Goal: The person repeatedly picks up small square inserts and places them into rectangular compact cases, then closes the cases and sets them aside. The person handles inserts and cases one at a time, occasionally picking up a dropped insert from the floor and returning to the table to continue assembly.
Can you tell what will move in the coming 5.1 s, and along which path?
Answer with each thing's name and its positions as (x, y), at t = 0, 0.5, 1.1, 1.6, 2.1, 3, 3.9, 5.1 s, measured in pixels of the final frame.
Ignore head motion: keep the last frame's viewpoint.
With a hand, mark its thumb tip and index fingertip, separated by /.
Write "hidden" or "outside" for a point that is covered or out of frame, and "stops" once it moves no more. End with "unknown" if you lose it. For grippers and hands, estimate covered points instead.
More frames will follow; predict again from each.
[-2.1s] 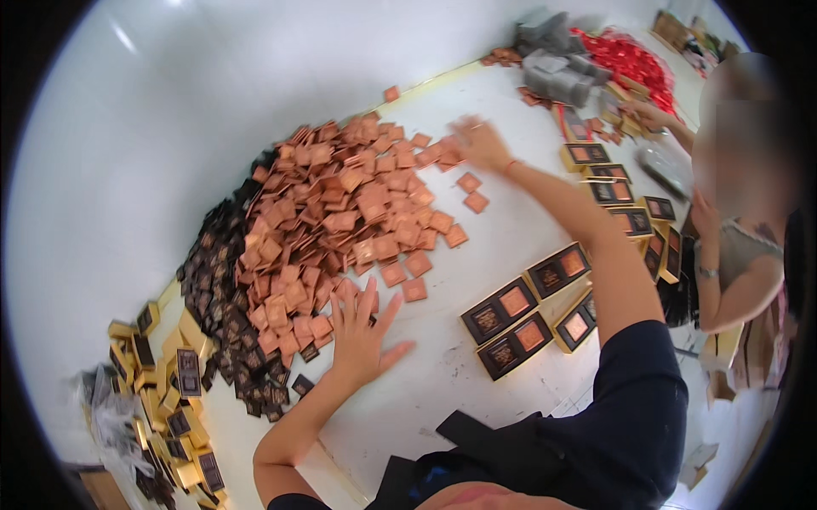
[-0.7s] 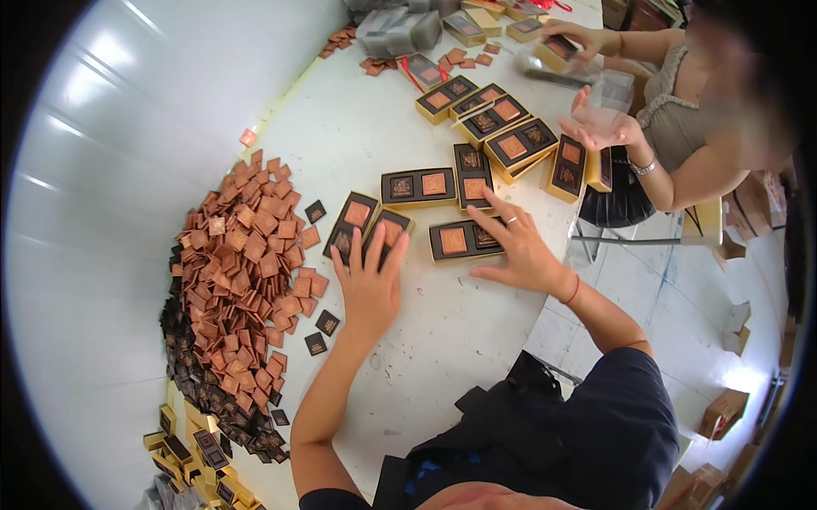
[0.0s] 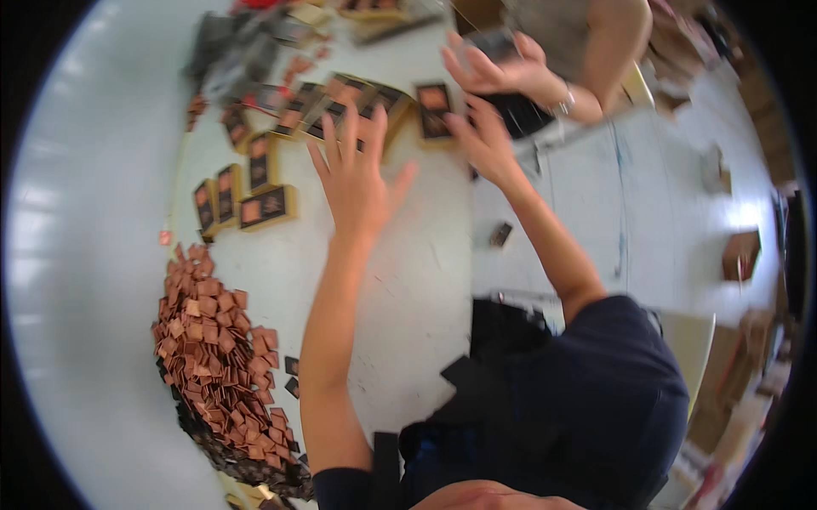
gold case with dark tray: (500, 235) (500, 235) (500, 235) (500, 235) (500, 235) (513, 222) (533, 232) (539, 220)
black square insert: hidden hidden hidden hidden (530, 306) hidden (493, 349) (495, 227)
filled gold case: (434, 112) (362, 135) (286, 203) stops
filled gold case: (379, 112) (339, 155) (248, 165) hidden hidden hidden hidden hidden
filled gold case: (334, 107) (289, 138) (218, 225) hidden hidden hidden hidden hidden
left hand: (391, 164)/(370, 119) (324, 192)/(314, 153) (294, 229)/(261, 212) (522, 126)/(513, 125) (536, 312)/(533, 321) (458, 250)/(450, 247) (504, 347)/(505, 353) (492, 237)/(484, 237)
right hand: (439, 129)/(444, 105) (366, 151)/(370, 115) (322, 229)/(298, 182) (561, 199)/(556, 189) (524, 226)/(518, 228) (514, 236)/(516, 223) (530, 233)/(535, 221) (533, 233)/(540, 224)

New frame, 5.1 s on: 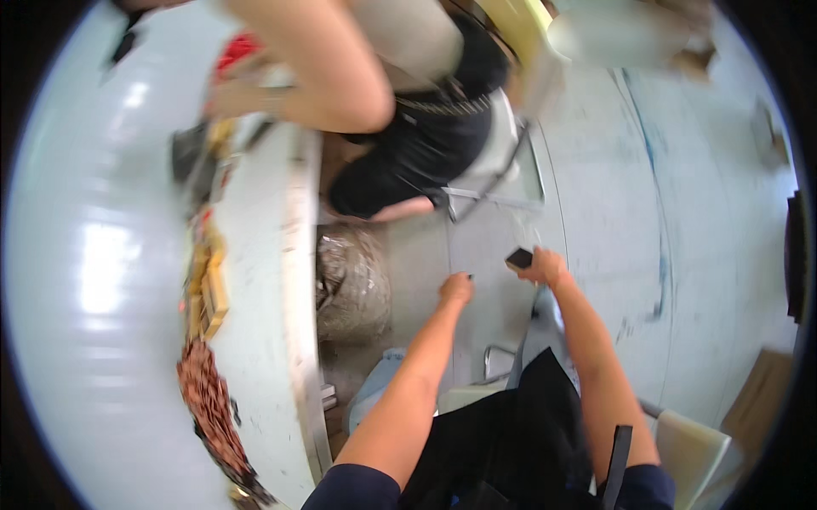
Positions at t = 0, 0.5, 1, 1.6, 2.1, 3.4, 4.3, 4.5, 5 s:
gold case with dark tray: (520, 259) (278, 410) (243, 423) (243, 423) (272, 416) (256, 481) (256, 481) (256, 481) (273, 464)
copper square insert: hidden hidden hidden hidden hidden outside (251, 481) (243, 473) (272, 470)
black square insert: (468, 277) hidden hidden (215, 420) (255, 408) (222, 369) stops
left hand: (463, 290)/(458, 289) (69, 384)/(81, 376) unknown
right hand: (512, 277)/(527, 262) (298, 417)/(261, 385) (253, 485)/(254, 477) (218, 425)/(205, 411) (261, 400)/(248, 411) (279, 508)/(255, 507) (251, 464)/(254, 462) (245, 460)/(246, 458) (282, 453)/(274, 457)

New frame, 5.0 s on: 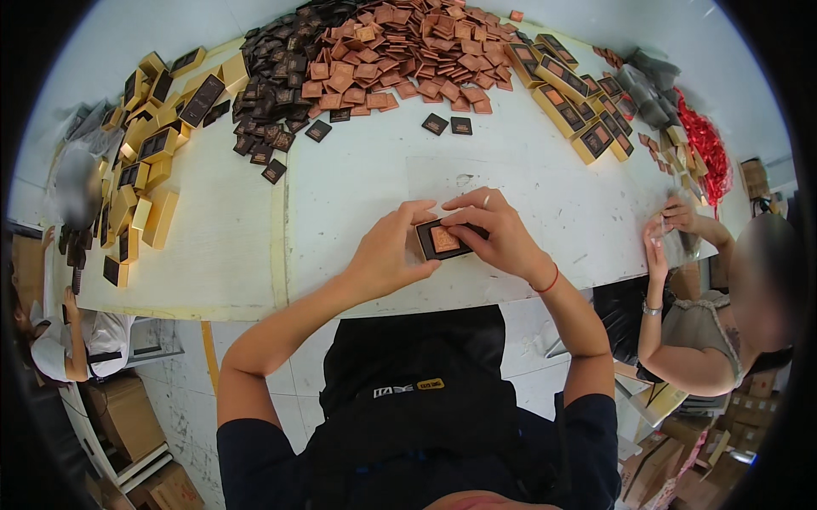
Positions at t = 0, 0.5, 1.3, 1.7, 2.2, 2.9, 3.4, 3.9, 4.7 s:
gold case with dark tray: (451, 237) (464, 237) (573, 176) stops
gold case with dark tray: (161, 218) (161, 218) (378, 220) (391, 216) (397, 212) (401, 213) (400, 213) (395, 216) (539, 180)
copper square insert: (444, 238) (501, 203) (570, 161) stops
black square insert: (434, 124) (434, 124) (434, 146) (381, 211) (383, 216) (385, 216) (382, 216) (384, 219) (471, 177)
copper square insert: hidden hidden hidden hidden hidden (461, 169) (432, 212) (419, 216) (490, 193)
left hand: (434, 269)/(428, 206) (252, 200)/(222, 167) (359, 198)/(360, 201) (382, 245)/(377, 191) (377, 250)/(386, 221) (373, 242)/(391, 220) (372, 244)/(387, 220) (372, 245)/(385, 225) (187, 240)/(160, 220)
right hand: (456, 238)/(447, 224) (478, 253)/(455, 233) (446, 144)/(442, 140) (401, 208)/(398, 202) (410, 177)/(410, 165) (458, 165)/(452, 158) (438, 212)/(418, 200) (428, 251)/(412, 203) (495, 184)/(492, 149)

